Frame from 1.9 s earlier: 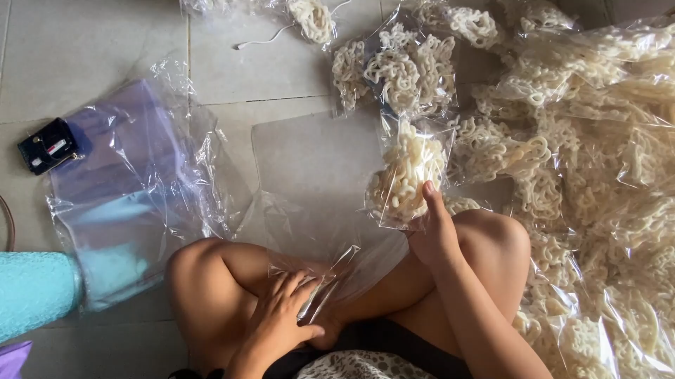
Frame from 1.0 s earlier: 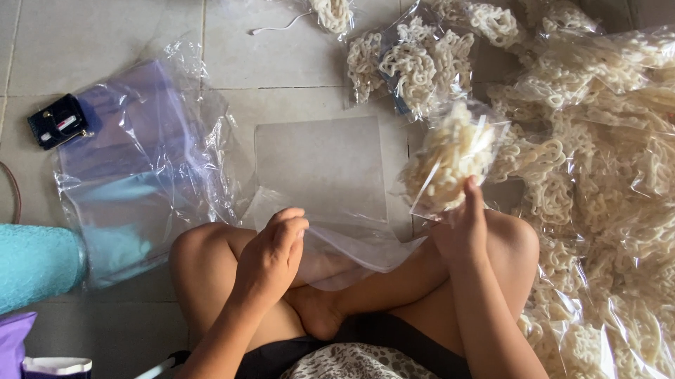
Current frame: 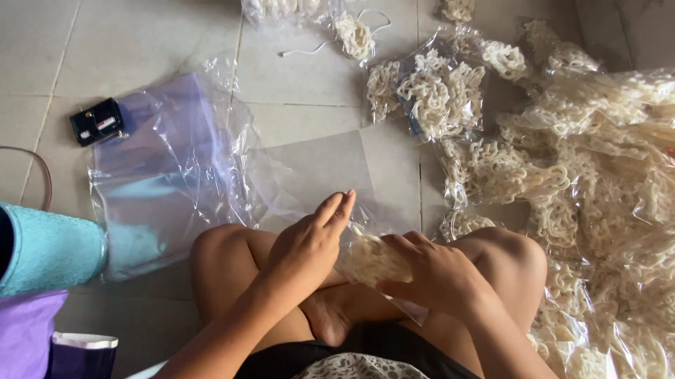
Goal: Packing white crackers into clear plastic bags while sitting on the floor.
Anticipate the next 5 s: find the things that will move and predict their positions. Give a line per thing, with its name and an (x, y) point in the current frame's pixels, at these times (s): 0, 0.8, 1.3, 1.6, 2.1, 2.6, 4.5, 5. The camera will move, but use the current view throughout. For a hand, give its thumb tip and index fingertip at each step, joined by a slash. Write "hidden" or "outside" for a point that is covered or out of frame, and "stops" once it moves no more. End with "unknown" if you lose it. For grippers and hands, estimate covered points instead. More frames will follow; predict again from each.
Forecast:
large clear plastic bag: (316, 200) (312, 190) (332, 165) (330, 202) (347, 186) (347, 200) (339, 209) (349, 210)
small packet of white crackers: (374, 261) (345, 204) (353, 185) (347, 185) (340, 115) (355, 128) (357, 142) (357, 144)
left hand: (330, 233)/(347, 192) (339, 263)/(363, 239) (390, 317)/(415, 302) (381, 328)/(409, 314) (407, 342)/(428, 339) (309, 233)/(314, 232) (298, 203)/(291, 181) (299, 201)/(293, 181)
right hand: (384, 289)/(386, 238) (359, 229)/(360, 197) (343, 220)/(367, 183) (340, 211)/(362, 180) (332, 145)/(357, 111) (345, 156)/(367, 128) (352, 181)/(341, 166) (369, 228)/(352, 198)

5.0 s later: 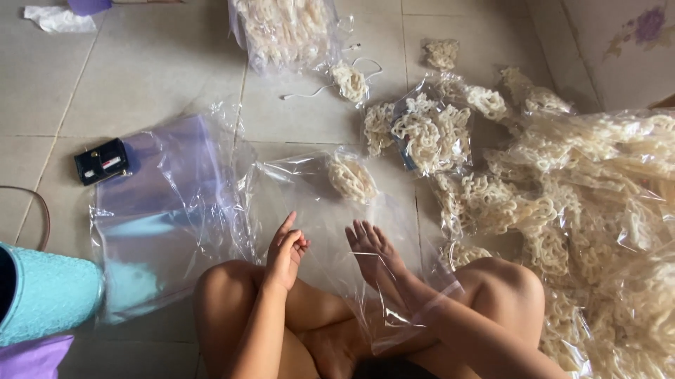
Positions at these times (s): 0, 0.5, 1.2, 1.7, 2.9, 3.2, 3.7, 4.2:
small packet of white crackers: (487, 203) (487, 203) (487, 203) (487, 203) (489, 195) (495, 198) (427, 251) (376, 288)
left hand: (298, 231)/(292, 212) (286, 231)/(287, 217) (288, 229)/(293, 217) (287, 227)/(293, 215) (289, 227)/(295, 215) (287, 230)/(287, 217) (339, 275)/(336, 247) (385, 322)/(387, 278)

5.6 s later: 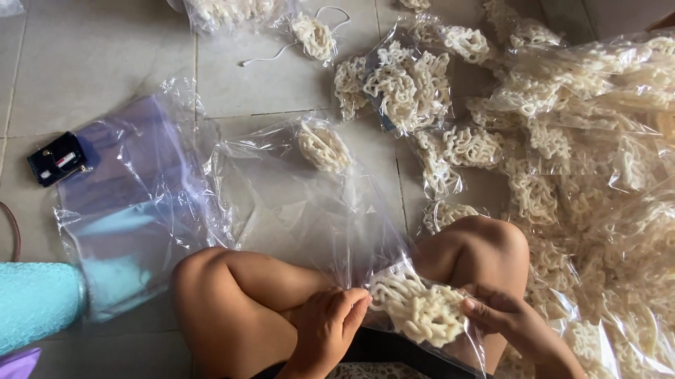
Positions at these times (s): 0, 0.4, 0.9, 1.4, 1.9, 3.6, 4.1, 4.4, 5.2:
large clear plastic bag: (316, 205) (308, 212) (301, 217) (301, 224) (314, 215) stops
small packet of white crackers: (420, 307) (393, 281) (319, 222) (305, 200) (303, 183) (297, 166) stops
left hand: (367, 301)/(362, 292) (374, 308)/(369, 303) (375, 310)/(370, 305) (386, 328)/(384, 313) (275, 194)/(278, 197) (255, 177)/(265, 162) (243, 175)/(265, 168) (243, 187)/(264, 184) (251, 205)/(257, 203)
right hand: (469, 306)/(455, 305) (436, 302)/(429, 289) (329, 263)/(343, 228) (311, 210)/(318, 193) (315, 209)/(327, 193) (360, 262)/(350, 229) (371, 305)/(365, 292) (420, 281)/(412, 273) (385, 232)/(387, 221)

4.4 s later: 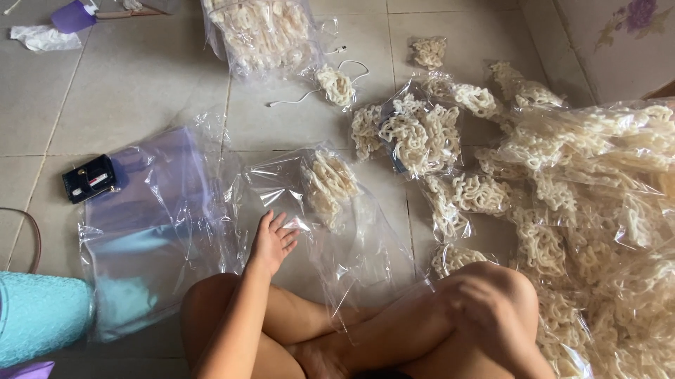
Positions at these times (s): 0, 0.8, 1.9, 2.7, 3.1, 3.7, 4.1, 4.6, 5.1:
small packet of white crackers: (481, 195) (481, 195) (481, 195) (478, 196) (479, 197) (479, 200) (478, 198) (463, 209) (439, 231)
left hand: (269, 214)/(287, 213) (274, 232)/(279, 230) (272, 234)/(279, 230) (271, 233)/(277, 229) (270, 232)/(276, 227) (269, 232)/(274, 228) (268, 232)/(272, 228) (257, 241)/(258, 237) (431, 311)/(418, 260)
right hand: (442, 311)/(434, 303) (403, 264)/(404, 254) (408, 258)/(407, 247) (441, 217)/(455, 202) (445, 215)/(451, 208) (445, 215)/(450, 208) (455, 199)/(459, 200) (472, 223)/(475, 214) (470, 247)/(451, 237)

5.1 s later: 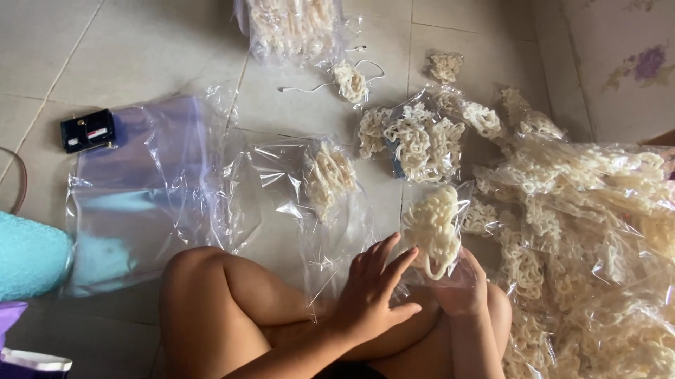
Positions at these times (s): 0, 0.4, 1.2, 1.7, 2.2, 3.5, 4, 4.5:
large clear plastic bag: (322, 221) (322, 221) (322, 221) (334, 211) (333, 213) (332, 235) (335, 235) (338, 237)
small packet of white crackers: (435, 230) (428, 241) (525, 269) (428, 362) (368, 280) (310, 194) (306, 196) (321, 193)
left hand: (415, 303)/(412, 251) (387, 264)/(388, 250) (352, 336)/(328, 277) (350, 310)/(343, 299) (349, 305)/(338, 305) (302, 216)/(307, 223) (309, 217)/(311, 222) (297, 207)/(298, 199)
right hand: (459, 253)/(443, 240) (455, 254)/(446, 233) (565, 307)/(544, 284) (483, 359)/(470, 351) (386, 323)/(383, 302) (319, 223)/(335, 217) (312, 214)/(323, 212) (343, 215)/(354, 216)

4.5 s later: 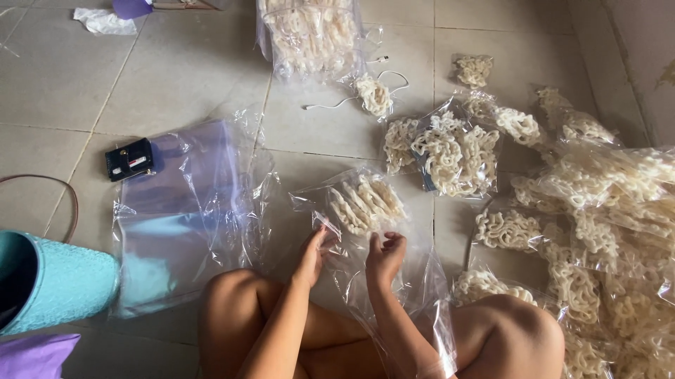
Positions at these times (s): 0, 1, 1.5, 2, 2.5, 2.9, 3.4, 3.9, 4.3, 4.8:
large clear plastic bag: (369, 258) (362, 246) (370, 256) stops
small packet of white crackers: (349, 213) (346, 202) (354, 200) stops
small packet of white crackers: (487, 287) (487, 287) (487, 287) (487, 287) (487, 287) (487, 287) (487, 287) (487, 287) (509, 263) (394, 226)
left hand: (326, 229)/(326, 219) (317, 227)/(327, 224) (313, 212)/(328, 204) (313, 217)/(328, 213) (308, 229)/(321, 223) (310, 230)/(322, 225) (312, 228)/(324, 224) (310, 222)/(321, 221) (311, 227)/(324, 223) (324, 259)/(330, 238)
right hand: (373, 234)/(384, 235) (356, 237)/(350, 223) (397, 302)/(381, 269) unknown

